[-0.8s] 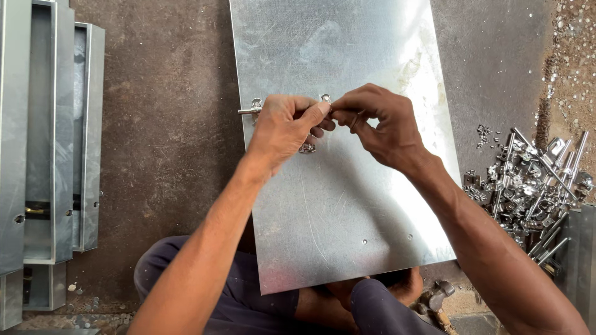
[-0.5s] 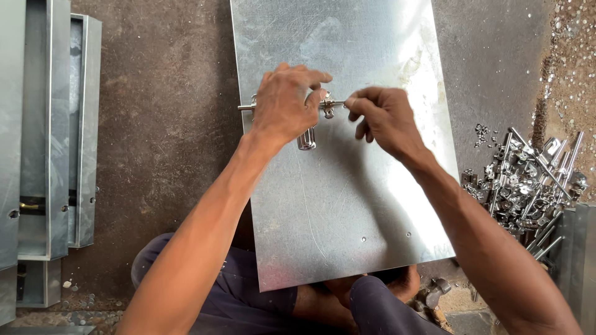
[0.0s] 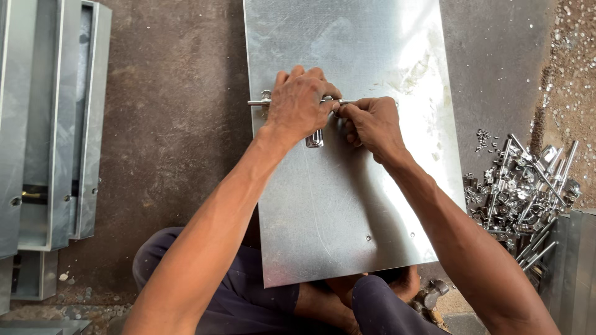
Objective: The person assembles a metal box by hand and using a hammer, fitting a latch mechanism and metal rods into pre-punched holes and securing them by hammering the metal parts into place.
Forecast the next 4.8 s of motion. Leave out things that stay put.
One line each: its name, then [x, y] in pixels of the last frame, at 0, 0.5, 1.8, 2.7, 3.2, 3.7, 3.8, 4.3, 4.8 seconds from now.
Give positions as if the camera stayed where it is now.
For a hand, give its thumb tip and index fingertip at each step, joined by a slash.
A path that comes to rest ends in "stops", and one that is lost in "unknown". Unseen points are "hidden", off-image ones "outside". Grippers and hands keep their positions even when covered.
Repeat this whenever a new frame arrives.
galvanized metal door panel: [352, 138] [354, 136] [338, 114] [327, 55] [305, 87] [291, 113] [295, 111] [302, 110] [305, 114]
chrome sliding bolt latch: [309, 108] [302, 106] [372, 207] [343, 138] [329, 178] [338, 226] [340, 224] [336, 219] [336, 226]
wooden-handled hammer: hidden hidden [467, 254] [467, 254] [461, 260] [457, 264] [463, 270] [401, 180] [397, 170]
left hand: [335, 107]/[337, 101] [275, 167]/[270, 136] [311, 238]/[319, 231] [291, 83]/[309, 75] [287, 111]/[306, 103] [288, 154]/[308, 145] [286, 155]/[305, 146] [286, 150]/[304, 140] [288, 149]/[307, 139]
right hand: [342, 107]/[339, 116] [339, 111]/[340, 98] [383, 152]/[361, 152] [333, 190]/[366, 139] [379, 163]/[387, 147] [466, 284]/[467, 277] [472, 298]/[470, 281] [410, 217]/[400, 223] [406, 202]/[407, 227]

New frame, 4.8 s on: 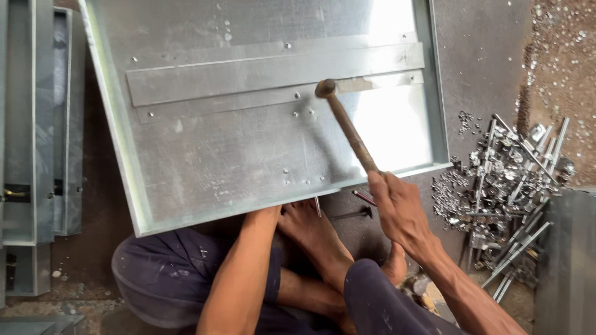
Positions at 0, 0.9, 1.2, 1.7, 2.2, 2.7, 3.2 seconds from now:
galvanized metal door panel: [270, 98] [283, 88] [301, 91] [314, 74] [316, 79] [324, 89] [329, 89]
chrome sliding bolt latch: [318, 207] [325, 203] [345, 206] [345, 197] [350, 199] stops
wooden-handled hammer: [353, 140] [378, 143] [422, 128] [439, 127] [385, 143] [409, 139] [401, 156]
left hand: [263, 135]/[279, 124] [273, 137]/[289, 126] [290, 145]/[305, 133] [297, 155]/[311, 142] [309, 193]/[351, 138] [309, 182]/[355, 142] [308, 187]/[357, 146]
right hand: [376, 175]/[383, 201] [397, 182]/[407, 204] [411, 186]/[427, 177] [413, 177]/[432, 176] [398, 180]/[398, 200] [397, 190]/[397, 205] [416, 197]/[408, 204]

